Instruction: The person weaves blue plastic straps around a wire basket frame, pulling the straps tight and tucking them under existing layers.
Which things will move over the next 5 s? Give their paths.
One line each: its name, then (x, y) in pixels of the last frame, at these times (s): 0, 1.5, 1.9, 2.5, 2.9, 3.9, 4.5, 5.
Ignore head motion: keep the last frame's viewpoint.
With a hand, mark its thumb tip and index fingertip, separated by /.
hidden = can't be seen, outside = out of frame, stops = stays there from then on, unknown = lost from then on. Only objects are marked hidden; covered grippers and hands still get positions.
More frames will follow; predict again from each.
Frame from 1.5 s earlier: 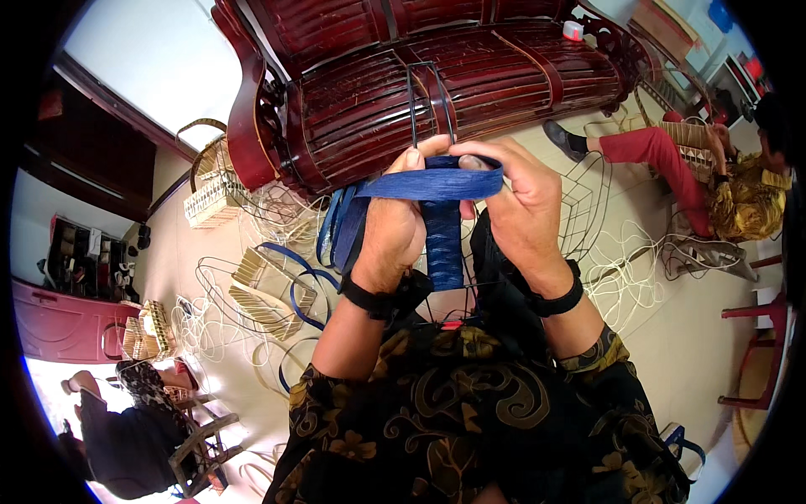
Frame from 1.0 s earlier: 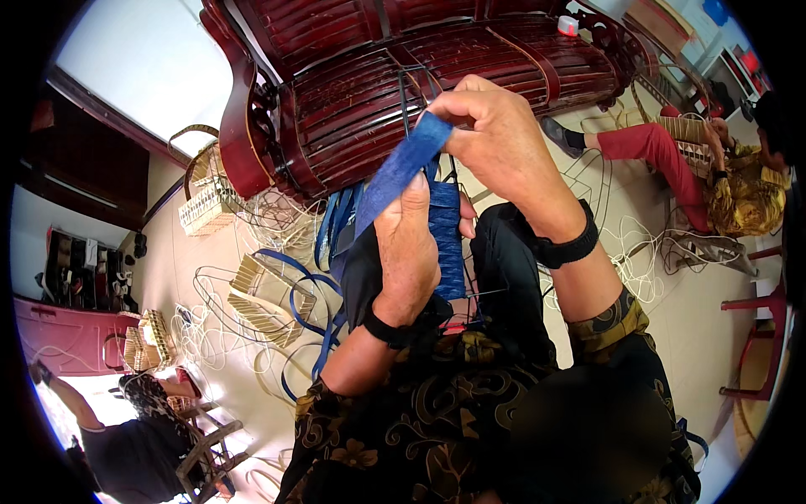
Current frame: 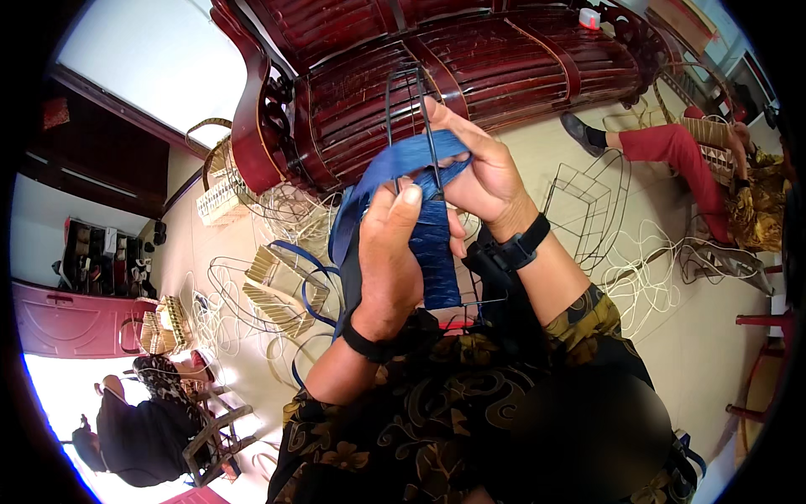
black wire basket frame with blue wrapping: (433, 233) (437, 248) (448, 252) (439, 255) (451, 258) (448, 255) stops
long blue plastic strap: (409, 152) (520, 168) (430, 134) (514, 170) (496, 213) (512, 194) (402, 207) (517, 177)
left hand: (409, 185)/(442, 197) (417, 205)/(434, 176) (431, 203)/(443, 170) (420, 210)/(430, 169) (433, 201)/(458, 206) (428, 201)/(443, 164) stops
right hand: (463, 114)/(420, 103) (731, 250)/(730, 250) (657, 202)/(662, 171) (730, 246)/(731, 238) (730, 288)/(737, 278) (710, 384)/(711, 389) (494, 206)/(493, 193) (713, 357)/(713, 361)

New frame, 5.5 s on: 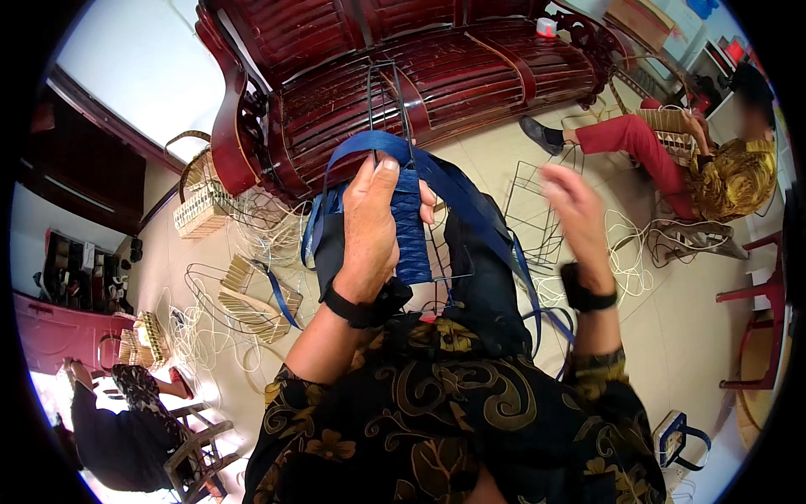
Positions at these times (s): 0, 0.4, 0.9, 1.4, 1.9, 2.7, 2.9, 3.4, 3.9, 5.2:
black wire basket frame with blue wrapping: (408, 212) (403, 210) (403, 211) (406, 211) (404, 213) (397, 201) (398, 200) (396, 194) stops
long blue plastic strap: (403, 149) (386, 144) (390, 147) (386, 143) (386, 141) (382, 126) (380, 129) (378, 118) (388, 117) (367, 128)
left hand: (389, 156)/(413, 152) (383, 156)/(410, 159) (408, 178)/(415, 164) (412, 168)/(419, 162) (412, 174)/(419, 166) (354, 153)/(409, 153) (384, 164)/(407, 156) (376, 147)/(402, 142) (362, 149)/(401, 144) (372, 140)/(400, 141)
right hand: (559, 195)/(555, 176) (432, 144)/(426, 156) (430, 161)/(430, 160) (433, 150)/(430, 150) (436, 150)/(434, 156) (430, 150)/(429, 150) (421, 160)/(419, 156) (430, 135)/(423, 135) (433, 132)/(425, 136) (398, 109)/(400, 131)

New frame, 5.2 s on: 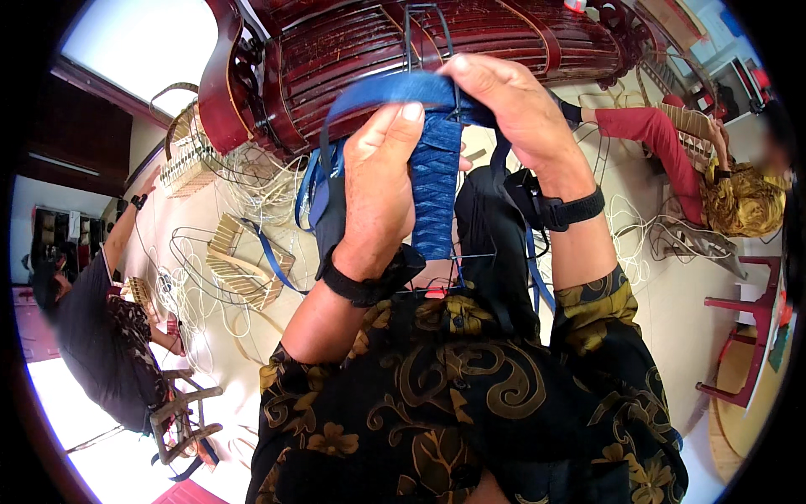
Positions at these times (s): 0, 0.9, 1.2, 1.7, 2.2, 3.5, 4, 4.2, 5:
long blue plastic strap: (403, 87) (322, 133) (352, 120) (309, 110) (420, 107) (282, 135) (373, 114) (401, 105) (391, 100)
left hand: (410, 104)/(442, 108) (105, 259)/(96, 265) (219, 135)/(217, 102) (74, 227)/(81, 234) (392, 116)/(374, 124) (62, 271)/(72, 259) (295, 98)/(308, 75) (356, 113)/(345, 140) (392, 79)/(383, 111)
right hand: (449, 69)/(444, 97) (436, 75)/(437, 100) (435, 74)/(446, 104) (443, 77)/(446, 99) (442, 83)/(442, 102) (442, 79)/(444, 96) (437, 77)/(453, 106) (444, 78)/(463, 105) (440, 81)/(461, 105)

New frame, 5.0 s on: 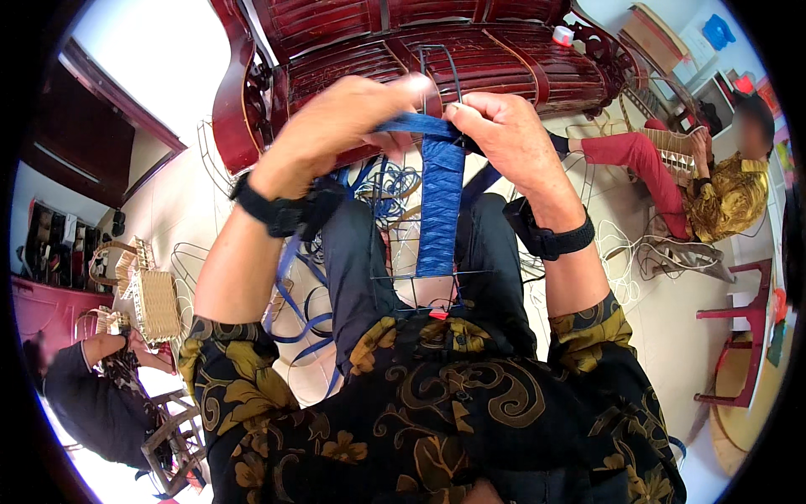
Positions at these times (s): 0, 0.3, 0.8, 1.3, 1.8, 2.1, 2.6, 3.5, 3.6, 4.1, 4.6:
long blue plastic strap: (409, 123) (348, 115) (335, 152) (340, 134) (373, 148) (392, 141) (384, 148) (374, 156) (376, 155) (375, 156) (358, 159)
left hand: (415, 105)/(401, 133) (173, 165)/(179, 195) (171, 186)/(171, 164) (177, 170)/(181, 204) (168, 199)/(164, 186) (424, 161)/(434, 163) (426, 153)/(436, 153) (438, 151)/(433, 146) (438, 152)/(434, 147) (442, 161)/(440, 154) (391, 146)/(415, 155)
right hand: (451, 109)/(466, 131) (460, 111)/(471, 128) (453, 109)/(465, 128) (463, 110)/(471, 127) (450, 108)/(444, 127) (447, 114)/(443, 131) (458, 152)/(450, 162) (443, 170)/(450, 174) (448, 169)/(448, 172) (451, 168)/(456, 174) (441, 160)/(445, 169)

